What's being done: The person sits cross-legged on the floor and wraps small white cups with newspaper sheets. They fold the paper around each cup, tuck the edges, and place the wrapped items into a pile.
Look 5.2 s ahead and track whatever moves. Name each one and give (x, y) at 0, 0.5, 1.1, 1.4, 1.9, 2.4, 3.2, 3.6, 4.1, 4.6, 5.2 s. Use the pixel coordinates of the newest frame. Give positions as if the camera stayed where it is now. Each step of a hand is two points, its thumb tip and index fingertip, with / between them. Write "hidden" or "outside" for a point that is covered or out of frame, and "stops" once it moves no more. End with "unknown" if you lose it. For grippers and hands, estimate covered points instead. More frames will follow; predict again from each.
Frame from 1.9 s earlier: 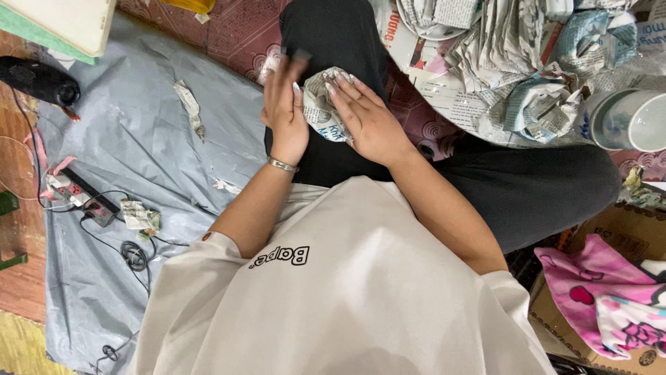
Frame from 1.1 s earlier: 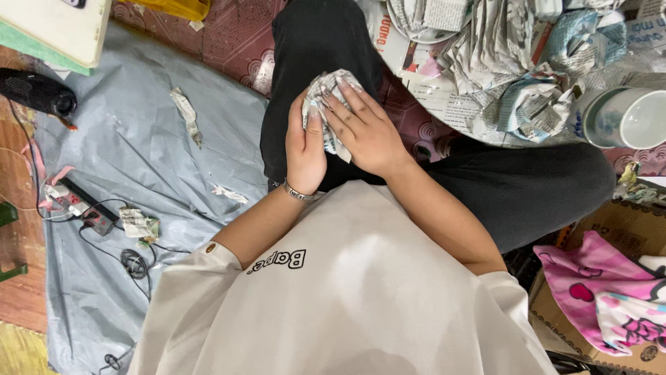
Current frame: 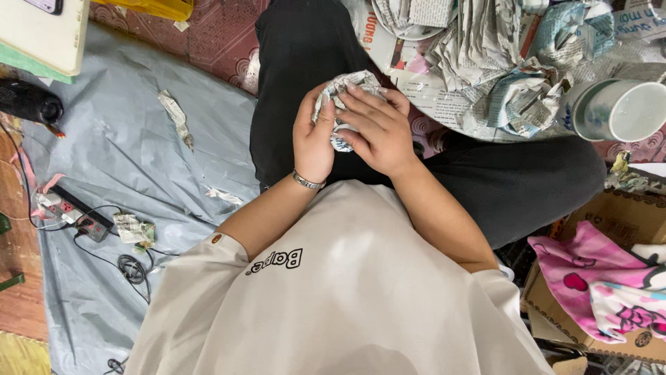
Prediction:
newspaper-wrapped bundle with blue print: (347, 107) (346, 109) (349, 109) (355, 109) (354, 116) (389, 111) (592, 48) outside outside outside outside
left hand: (326, 102)/(333, 86) (319, 93)/(335, 85) (319, 87)/(340, 90) (323, 94)/(343, 87) (332, 93)/(352, 91) (375, 97)/(392, 84) (412, 164)/(422, 142) (410, 165)/(418, 144) (407, 167)/(414, 146) (406, 170)/(410, 149) (413, 150)/(414, 143)
right hand: (340, 132)/(340, 113) (335, 167)/(332, 109) (347, 144)/(341, 101) (349, 147)/(341, 110) (350, 144)/(347, 105) (383, 136)/(393, 103) unknown

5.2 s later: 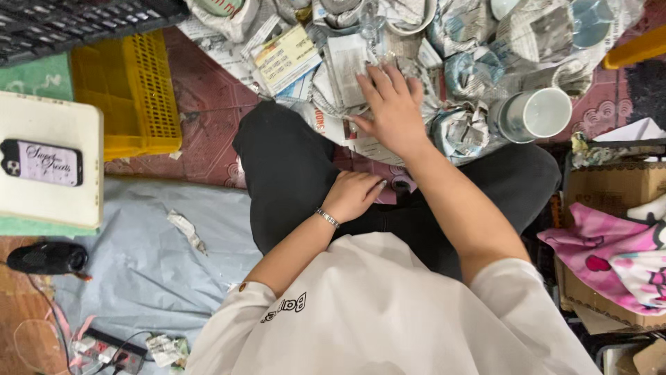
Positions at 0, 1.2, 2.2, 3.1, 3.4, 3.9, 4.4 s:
newspaper sheet with blue headline: (349, 69) (395, 188) (369, 166) (358, 179) (365, 166) (361, 177) (340, 184)
left hand: (381, 187)/(381, 181) (368, 189)/(370, 186) (370, 178)/(361, 158) (355, 174)/(341, 180) (327, 175)/(322, 174) (312, 168)/(305, 184) (364, 218)/(336, 181)
right hand: (357, 119)/(366, 75) (416, 160)/(423, 159) (366, 196)/(363, 174) (375, 182)/(380, 157) (417, 152)/(408, 152) (411, 157)/(404, 155) (381, 177)/(380, 174)

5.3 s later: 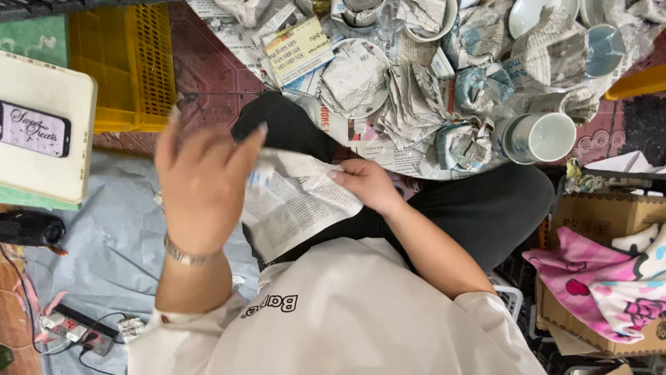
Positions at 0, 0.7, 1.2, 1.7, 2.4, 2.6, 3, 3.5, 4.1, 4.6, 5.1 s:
newspaper sheet with blue headline: (297, 200) (269, 144) (269, 131) (268, 130) (281, 173) (283, 178) (292, 164) (274, 191) (278, 184) (276, 187) (268, 183)
small white dish: hidden outside outside outside (295, 191) (296, 192) (299, 189) hidden hidden hidden hidden
left hand: (242, 160)/(256, 136) (320, 152)/(292, 115) (308, 138)/(294, 106) (303, 138)/(308, 119) (321, 228)/(294, 194) (318, 214)/(284, 177) (317, 212)/(270, 175) (312, 215)/(265, 196) (308, 216)/(298, 172) (300, 217)/(299, 177) (292, 216)/(300, 174)
right hand: (335, 177)/(332, 180) (412, 12)/outside outside outside (312, 181)/(319, 177) (327, 156)/(332, 149) (325, 149)/(322, 141) (306, 207)/(290, 189) (333, 178)/(313, 175) (323, 183)/(303, 183) (310, 196)/(304, 184)

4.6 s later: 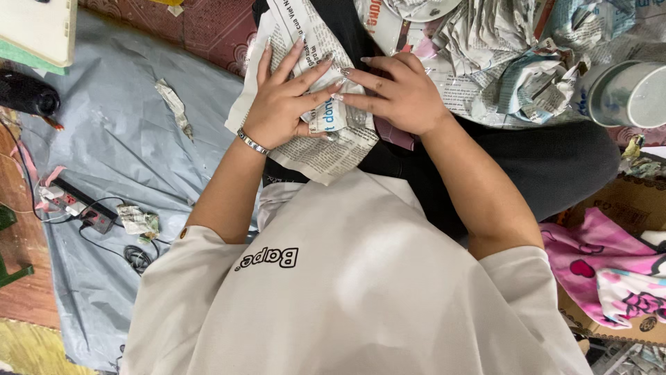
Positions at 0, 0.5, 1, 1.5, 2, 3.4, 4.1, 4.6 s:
newspaper sheet with blue headline: (307, 99) (298, 91) (303, 87) (297, 92) (301, 78) (341, 54) (361, 74) (354, 87)
left hand: (328, 142)/(338, 91) (318, 140)/(339, 88) (308, 128)/(332, 85) (318, 194)/(311, 157) (326, 142)/(328, 138) (342, 95)/(347, 89) (354, 99)/(332, 59) (345, 114)/(350, 103)
right hand: (366, 103)/(345, 98) (349, 117)/(345, 99) (342, 90)/(360, 85) (352, 86)/(343, 87) (342, 93)/(339, 92) (361, 105)/(362, 88) (364, 109)/(375, 77) (394, 138)/(399, 74)

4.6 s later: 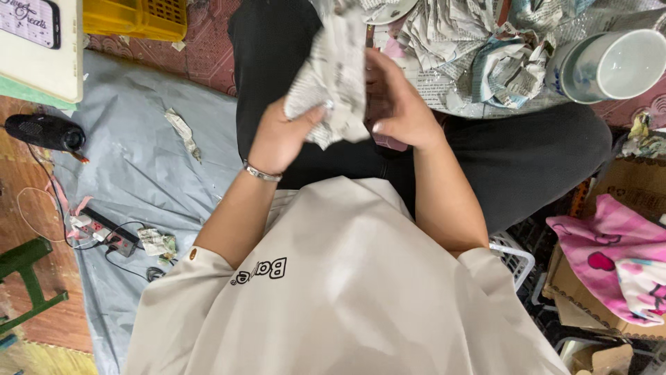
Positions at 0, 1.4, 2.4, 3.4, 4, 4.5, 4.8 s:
newspaper sheet with blue headline: (331, 83) (331, 117) (340, 112) (361, 94) (378, 84) stops
left hand: (323, 110)/(328, 99) (294, 92)/(336, 123) (342, 106)/(335, 51) (333, 90)/(351, 54) (341, 60)/(372, 43) (343, 56)/(370, 39) (345, 61)/(373, 53)
right hand: (370, 126)/(366, 63) (346, 137)/(336, 125) (363, 113)/(344, 101) (391, 101)/(361, 76) (411, 84)/(388, 63) (396, 83)/(416, 46) (397, 87)/(406, 60)

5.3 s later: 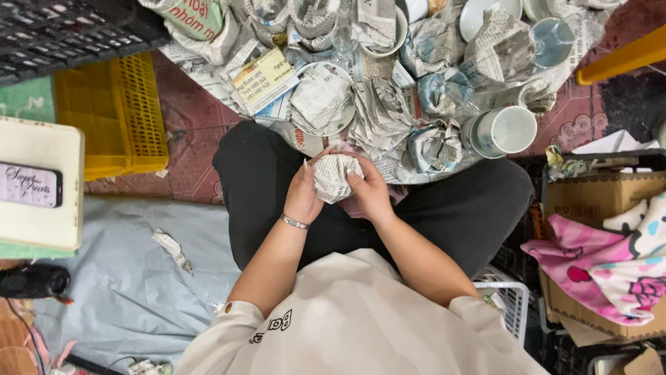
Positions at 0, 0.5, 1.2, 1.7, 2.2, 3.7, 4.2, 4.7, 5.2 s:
newspaper sheet with blue headline: (335, 177) (405, 86) (419, 43) (425, 48) stops
folded newspaper sheet with black text: (380, 115) (380, 115) (380, 115) (380, 115) (382, 111) (366, 172) (317, 162) (308, 151) (312, 149)
left hand: (307, 162)/(332, 149) (313, 162)/(338, 152) (329, 169)/(347, 157) (333, 172)/(352, 160) (336, 174)/(354, 163) (340, 169)/(339, 165) (306, 159)/(315, 147) (305, 158)/(310, 148) (322, 162)/(315, 144)
right hand: (349, 173)/(346, 157) (432, 89)/(428, 78) (450, 30)/(464, 23) (370, 116)/(383, 77) (409, 120)/(412, 116) (406, 137)/(396, 154) (357, 166)/(363, 141) (350, 176)/(346, 158) (345, 187)/(333, 145)

